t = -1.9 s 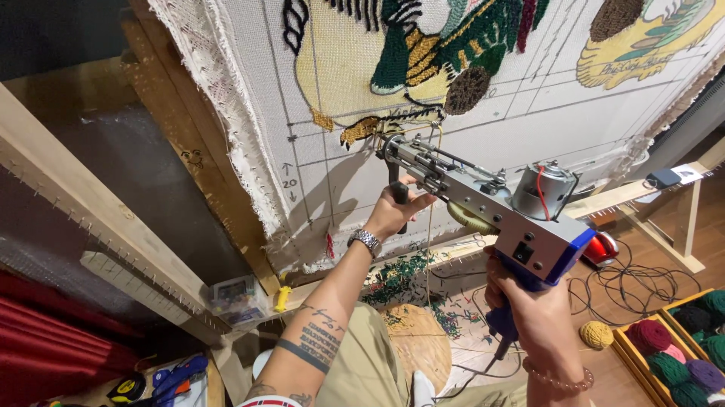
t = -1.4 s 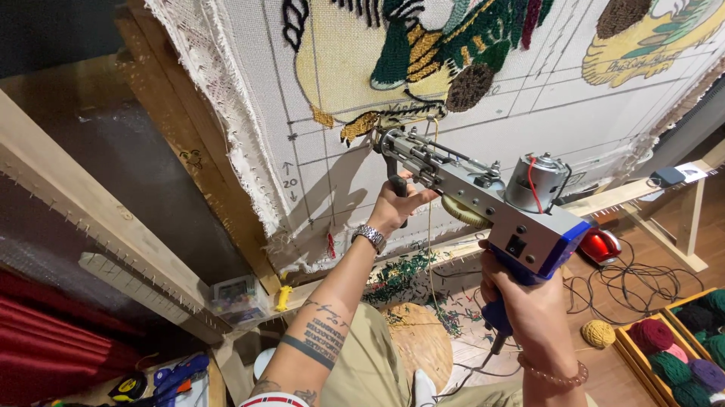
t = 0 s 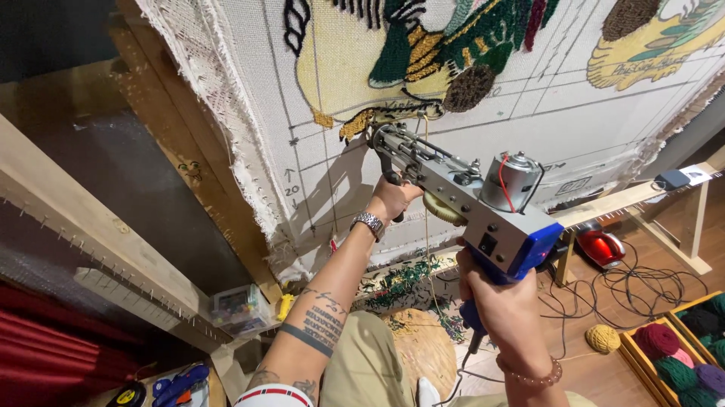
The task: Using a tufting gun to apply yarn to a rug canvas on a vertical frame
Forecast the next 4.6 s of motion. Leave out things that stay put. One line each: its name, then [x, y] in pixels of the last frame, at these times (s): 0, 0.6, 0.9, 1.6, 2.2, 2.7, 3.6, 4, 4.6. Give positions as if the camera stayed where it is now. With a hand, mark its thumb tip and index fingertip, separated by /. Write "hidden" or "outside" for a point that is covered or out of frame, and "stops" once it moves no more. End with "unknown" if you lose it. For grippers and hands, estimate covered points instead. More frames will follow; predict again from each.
silver and blue tufting gun: [470, 206] [536, 229] [555, 240] [548, 242] [550, 243] [560, 247] stops
left hand: [421, 190]/[404, 199] [434, 203]/[424, 196] [385, 146]/[378, 142] [381, 153]/[378, 152] [376, 132]/[378, 132] [377, 133]/[380, 136] [390, 141]/[380, 141] [393, 139]/[381, 132] [394, 126]/[379, 108]
right hand: [467, 268]/[469, 245] [525, 287]/[523, 278] [540, 294]/[537, 285] [539, 298]/[537, 288] [540, 300]/[536, 289] [548, 306]/[549, 297] [547, 308]/[547, 298] [544, 305]/[540, 294] [546, 311]/[539, 297]

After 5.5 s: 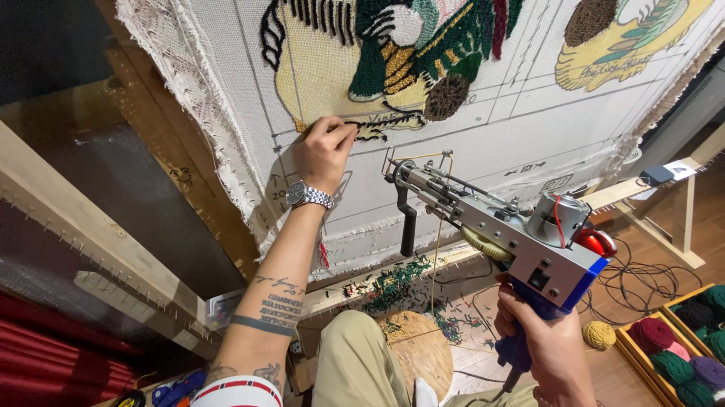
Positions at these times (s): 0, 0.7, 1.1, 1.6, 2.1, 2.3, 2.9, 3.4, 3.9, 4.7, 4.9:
silver and blue tufting gun: [510, 237] [513, 237] [508, 239] [494, 219] [463, 200] [460, 197] [496, 228] [501, 237] [492, 220] [462, 201] [458, 198]
yellow yarn strand: [437, 249] [437, 249] [437, 249] [437, 249] [437, 249] [437, 249] [437, 249] [401, 260] [392, 237] stops
left hand: [355, 129]/[354, 128] [353, 133]/[349, 131] [358, 136]/[359, 108] [351, 139]/[357, 102] [324, 142]/[354, 103] [323, 144]/[353, 104] [406, 218]/[405, 208] [428, 227]/[427, 226] [428, 204]/[422, 199] [417, 190]/[408, 184] [414, 188]/[406, 182]
right hand: [503, 292]/[498, 282] [506, 294]/[500, 283] [500, 295]/[496, 282] [485, 278]/[483, 264] [460, 254]/[466, 238] [460, 255]/[464, 237] [493, 284]/[495, 278] [500, 296]/[504, 296] [477, 272]/[480, 265] [452, 253]/[462, 247] [450, 250]/[455, 240]

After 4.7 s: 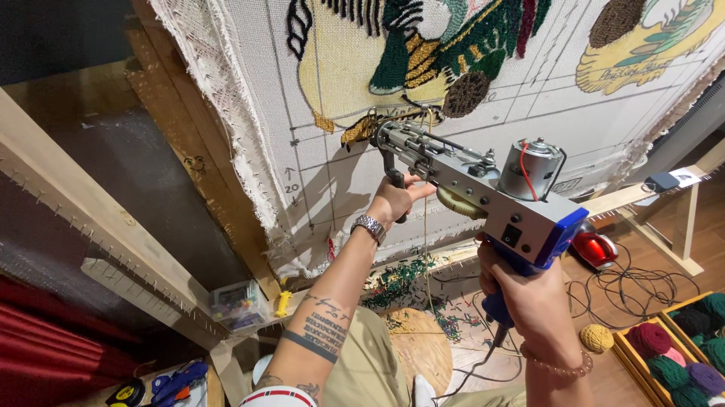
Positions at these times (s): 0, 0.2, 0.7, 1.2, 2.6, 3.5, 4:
silver and blue tufting gun: [486, 200] [482, 196] [459, 182] [453, 178] [550, 210] [424, 282] [426, 290]
yellow yarn strand: [427, 232] [427, 232] [427, 232] [427, 232] [459, 235] [392, 310] [401, 326]
left hand: [436, 186]/[425, 180] [433, 185]/[423, 178] [415, 172]/[406, 167] [411, 170]/[401, 172] [465, 197]/[465, 197] [373, 271]/[368, 281] [370, 283]/[371, 286]
right hand: [479, 252]/[489, 246] [476, 249]/[481, 239] [451, 226]/[449, 222] [441, 217]/[443, 217] [542, 268]/[533, 251] [464, 331]/[433, 320] [434, 337]/[445, 329]

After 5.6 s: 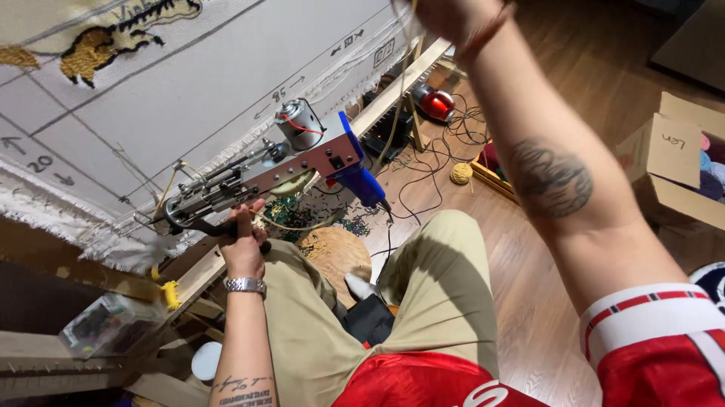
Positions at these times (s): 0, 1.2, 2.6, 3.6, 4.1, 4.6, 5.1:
silver and blue tufting gun: [278, 173] [269, 174] [288, 90] [246, 88] [231, 83] [226, 73] [274, 71]
yellow yarn strand: [401, 96] [265, 234] [252, 158] [244, 152] [234, 142] [221, 136] [229, 145]
left hand: [242, 206]/[248, 211] [237, 210]/[244, 211] [226, 95]/[221, 94] [203, 95]/[204, 92] [191, 86]/[193, 88] [180, 73]/[181, 82] [217, 82]/[225, 94]
right hand: outside [301, 195]/[323, 196] [269, 139]/[267, 138] [223, 130]/[212, 124] [216, 124]/[207, 118] [206, 110]/[214, 116] [274, 119]/[286, 116]

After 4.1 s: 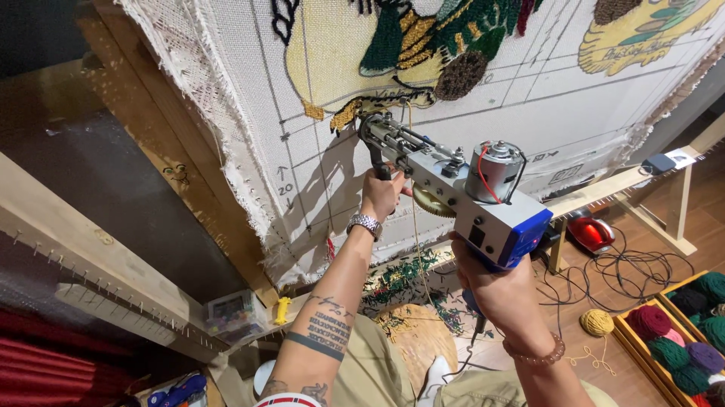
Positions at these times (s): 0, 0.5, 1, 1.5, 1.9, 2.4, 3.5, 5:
silver and blue tufting gun: [457, 196] [460, 189] [515, 211] [556, 233] [524, 220] [484, 196] [480, 190] [525, 208]
yellow yarn strand: [415, 228] [411, 223] [424, 242] [454, 252] [437, 248] [425, 236] [422, 229] [442, 243]
left hand: [407, 173]/[404, 172] [407, 163]/[403, 169] [442, 188]/[443, 199] [470, 206]/[443, 213] [448, 199]/[435, 211] [434, 185]/[427, 180] [429, 172]/[417, 177] [450, 193]/[451, 198]
right hand: [453, 246]/[448, 239] [451, 232]/[454, 239] [512, 267]/[523, 267] [552, 294]/[548, 280] [524, 278]/[520, 268] [492, 253]/[488, 249] [478, 240]/[476, 230] [530, 269]/[522, 257]

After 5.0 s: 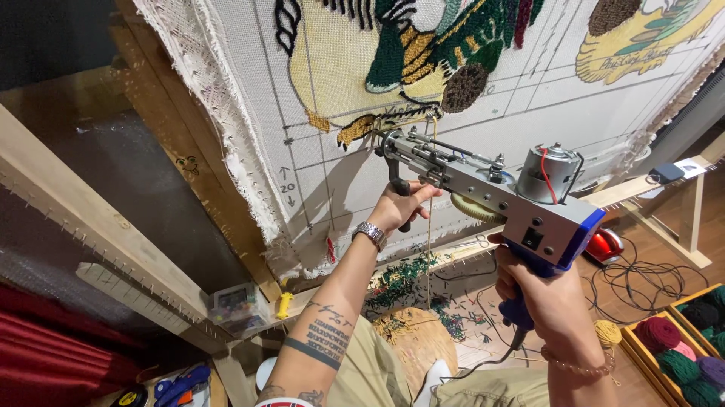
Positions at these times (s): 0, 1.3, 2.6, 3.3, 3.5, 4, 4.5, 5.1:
silver and blue tufting gun: [502, 200] [500, 197] [463, 179] [542, 212] [545, 215] [516, 217] [504, 204] [458, 182]
yellow yarn strand: [429, 235] [425, 233] [421, 216] [449, 235] [448, 236] [434, 241] [428, 237] [412, 226]
left hand: [437, 188]/[439, 193] [438, 190]/[424, 180] [415, 164]/[413, 167] [461, 189]/[457, 194] [463, 194]/[459, 196] [453, 204]/[449, 209] [443, 198]/[443, 200] [419, 178]/[415, 178]
right hand: [498, 252]/[494, 242] [496, 248]/[492, 240] [453, 219]/[450, 212] [533, 267]/[518, 254] [538, 275]/[531, 265] [512, 272]/[511, 263] [497, 255]/[492, 248] [453, 227]/[449, 222]

